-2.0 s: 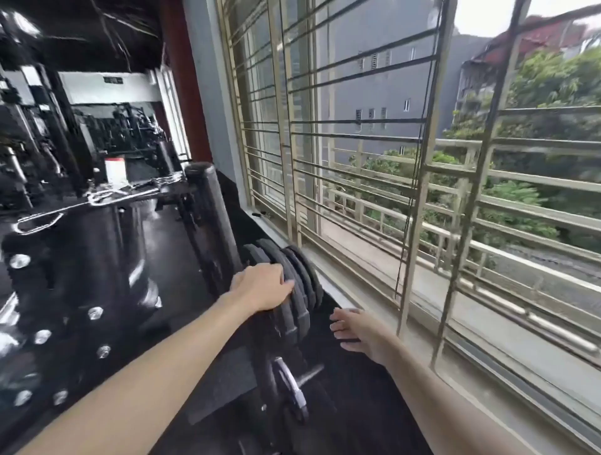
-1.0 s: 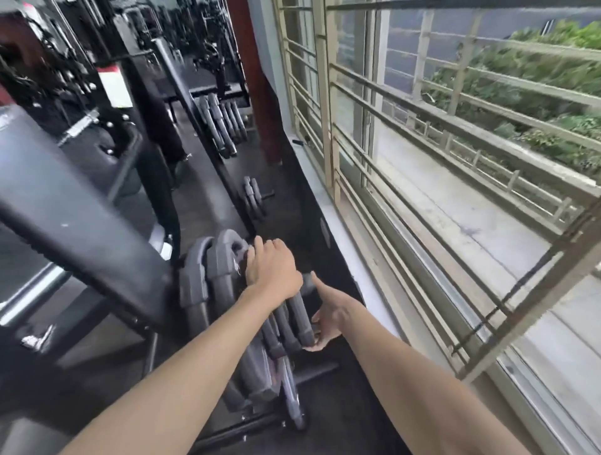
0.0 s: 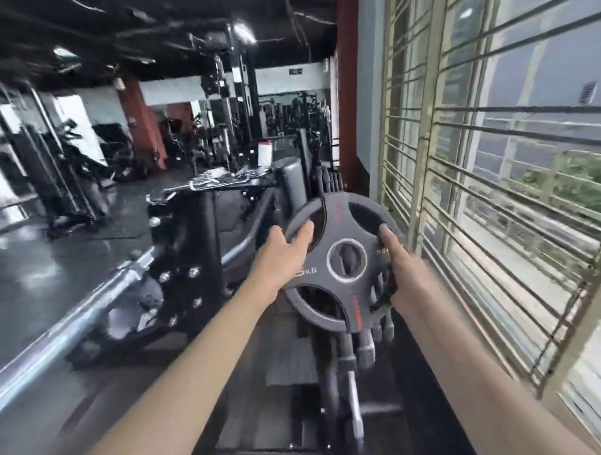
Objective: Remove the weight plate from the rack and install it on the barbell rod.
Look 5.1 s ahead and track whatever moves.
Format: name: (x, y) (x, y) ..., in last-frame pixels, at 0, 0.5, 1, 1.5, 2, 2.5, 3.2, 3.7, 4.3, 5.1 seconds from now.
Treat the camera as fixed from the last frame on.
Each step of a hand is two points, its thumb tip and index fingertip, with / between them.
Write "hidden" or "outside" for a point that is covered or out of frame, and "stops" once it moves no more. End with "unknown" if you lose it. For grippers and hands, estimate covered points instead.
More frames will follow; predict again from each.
black 2.5 kg weight plate: (346, 261) outside outside outside (30, 370) (104, 302) (129, 284) (132, 277) stops
black 2.5 kg weight plate: (384, 305) (384, 305) (384, 305) (384, 305) (384, 305) (384, 305) (384, 305) (384, 305) (384, 305) (400, 311)
left hand: (309, 219)/(281, 226) outside outside outside outside/(17, 338) (45, 256)/(79, 273) (73, 239)/(88, 260) (174, 230)/(174, 243) (374, 254)/(366, 255) (403, 286)/(411, 263)
right hand: (378, 227)/(372, 251) outside/(47, 401) outside outside (29, 338)/(56, 338) (111, 273)/(126, 280) (129, 256)/(155, 258) (265, 250)/(257, 251) (413, 297)/(397, 310) (401, 302)/(393, 328)

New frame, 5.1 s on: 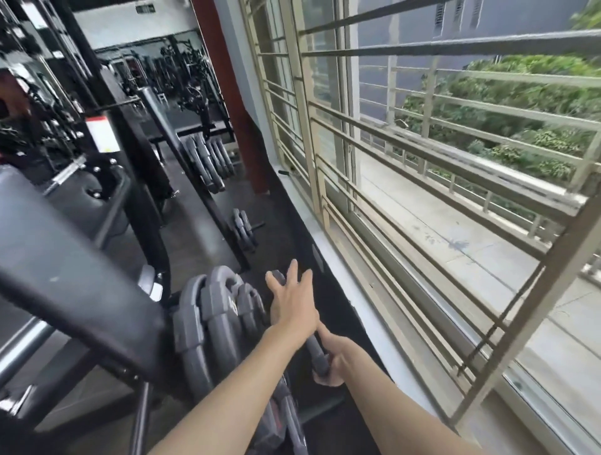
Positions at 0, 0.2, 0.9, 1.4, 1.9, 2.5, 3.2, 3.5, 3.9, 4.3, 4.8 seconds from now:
black 2.5 kg weight plate: (309, 336) (317, 333) (259, 326) hidden hidden hidden outside outside outside outside outside
left hand: (303, 309)/(308, 268) (297, 305)/(304, 263) (132, 321)/(208, 327) unknown
right hand: (309, 319)/(307, 356) (322, 317)/(318, 343) (314, 271)/(313, 283) unknown

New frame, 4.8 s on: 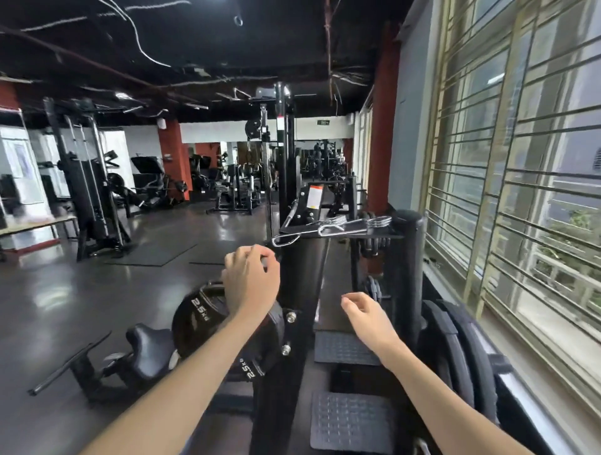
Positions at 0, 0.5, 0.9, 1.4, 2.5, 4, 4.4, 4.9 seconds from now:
black 2.5 kg weight plate: hidden hidden (476, 382) (476, 381) (555, 375) outside outside outside
left hand: (267, 256)/(272, 257) (474, 319)/(470, 328) (490, 328)/(472, 319) (475, 333)/(469, 334) (534, 331)/(510, 321) outside outside outside
right hand: (344, 301)/(340, 301) (523, 372)/(508, 372) (526, 358)/(509, 388) (502, 351)/(483, 388) (599, 377)/(585, 405) outside outside outside

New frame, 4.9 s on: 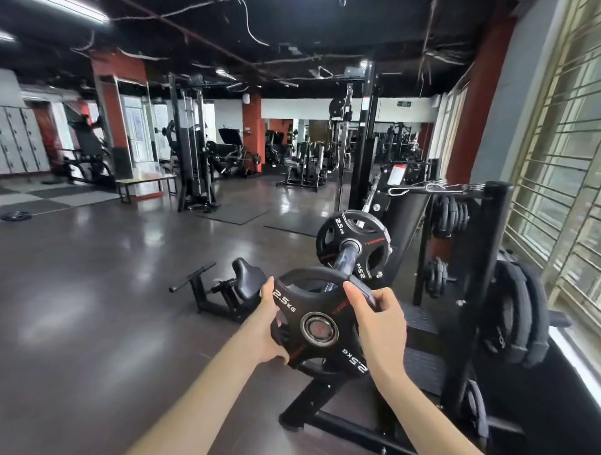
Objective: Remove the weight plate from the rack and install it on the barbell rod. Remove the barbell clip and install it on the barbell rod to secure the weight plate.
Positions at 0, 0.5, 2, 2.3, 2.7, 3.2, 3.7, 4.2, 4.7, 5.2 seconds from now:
black 2.5 kg weight plate: (319, 327) (336, 288) (348, 252) stops
metal spring barbell clip: (413, 189) (413, 189) (413, 189) (413, 189) (422, 181) (401, 157) (394, 178) (358, 226) (331, 285) (334, 320)
left hand: (281, 266)/(294, 297) (312, 236)/(305, 262) (346, 211)/(336, 212) (373, 192)/(364, 187) (403, 193)/(403, 185) (389, 171)/(386, 179) (370, 184)/(386, 207) (327, 203)/(341, 233) (324, 250)/(325, 272) (317, 295)/(318, 309)
right hand: (350, 284)/(360, 303) (375, 263)/(387, 257) (379, 227)/(384, 223) (398, 224)/(402, 225) (442, 235)/(438, 237) (432, 228)/(427, 229) (368, 194)/(385, 190) (337, 255)/(368, 238) (342, 342)/(373, 274) (377, 372)/(384, 322)

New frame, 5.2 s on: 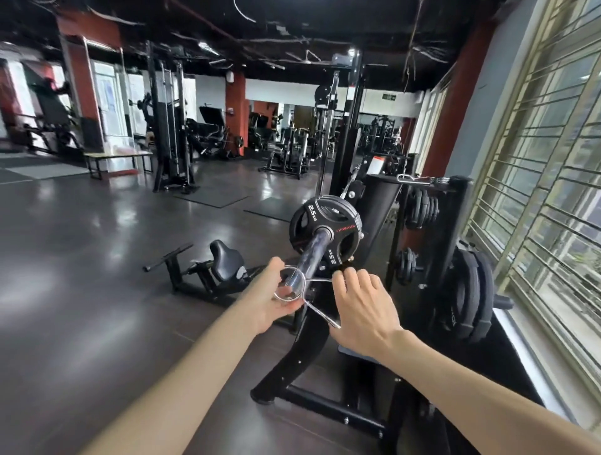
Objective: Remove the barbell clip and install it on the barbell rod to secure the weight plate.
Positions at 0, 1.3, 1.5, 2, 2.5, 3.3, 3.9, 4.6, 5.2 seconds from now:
metal spring barbell clip: (302, 290) (311, 290) (317, 290) (318, 285) (312, 285) (331, 245) (340, 230) (341, 228) (345, 226)
left hand: (288, 267)/(288, 280) (303, 267)/(310, 291) (305, 269)/(310, 295) (305, 270)/(299, 296) (307, 273)/(301, 298) (325, 236)/(316, 252) (331, 224)/(327, 239) (327, 224)/(314, 241) (332, 198)/(321, 193)
right hand: (338, 336)/(347, 293) (339, 311)/(337, 270) (360, 251)/(359, 269) (353, 273)/(356, 303) (347, 281)/(348, 317) (361, 253)/(359, 266) (363, 233)/(360, 246) (364, 227)/(362, 243) (338, 212)/(351, 202)

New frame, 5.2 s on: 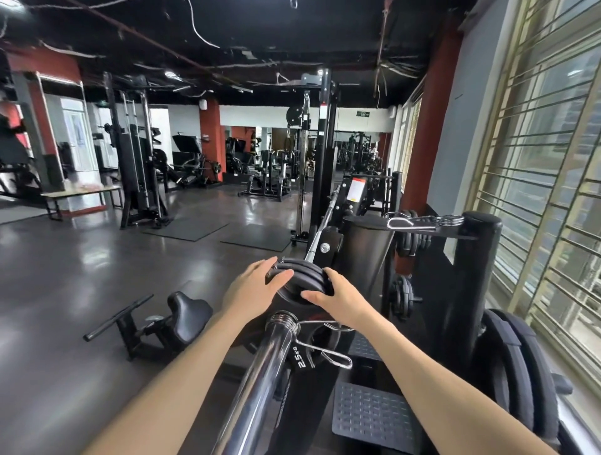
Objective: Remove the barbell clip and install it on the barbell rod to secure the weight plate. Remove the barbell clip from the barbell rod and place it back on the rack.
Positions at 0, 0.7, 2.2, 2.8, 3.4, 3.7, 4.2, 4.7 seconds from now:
metal spring barbell clip: (425, 223) (425, 223) (129, 204) outside outside (4, 220) (68, 202) (131, 194)
left hand: (290, 268)/(276, 256) (303, 261)/(285, 251) (11, 270)/(29, 290) outside outside (17, 205)/(12, 218) (70, 198)/(71, 202) (133, 189)/(136, 193)
right hand: (302, 290)/(323, 265) (360, 261)/(355, 273) (152, 251)/(140, 260) outside outside outside/(0, 230) (67, 202)/(62, 205) (129, 195)/(127, 196)

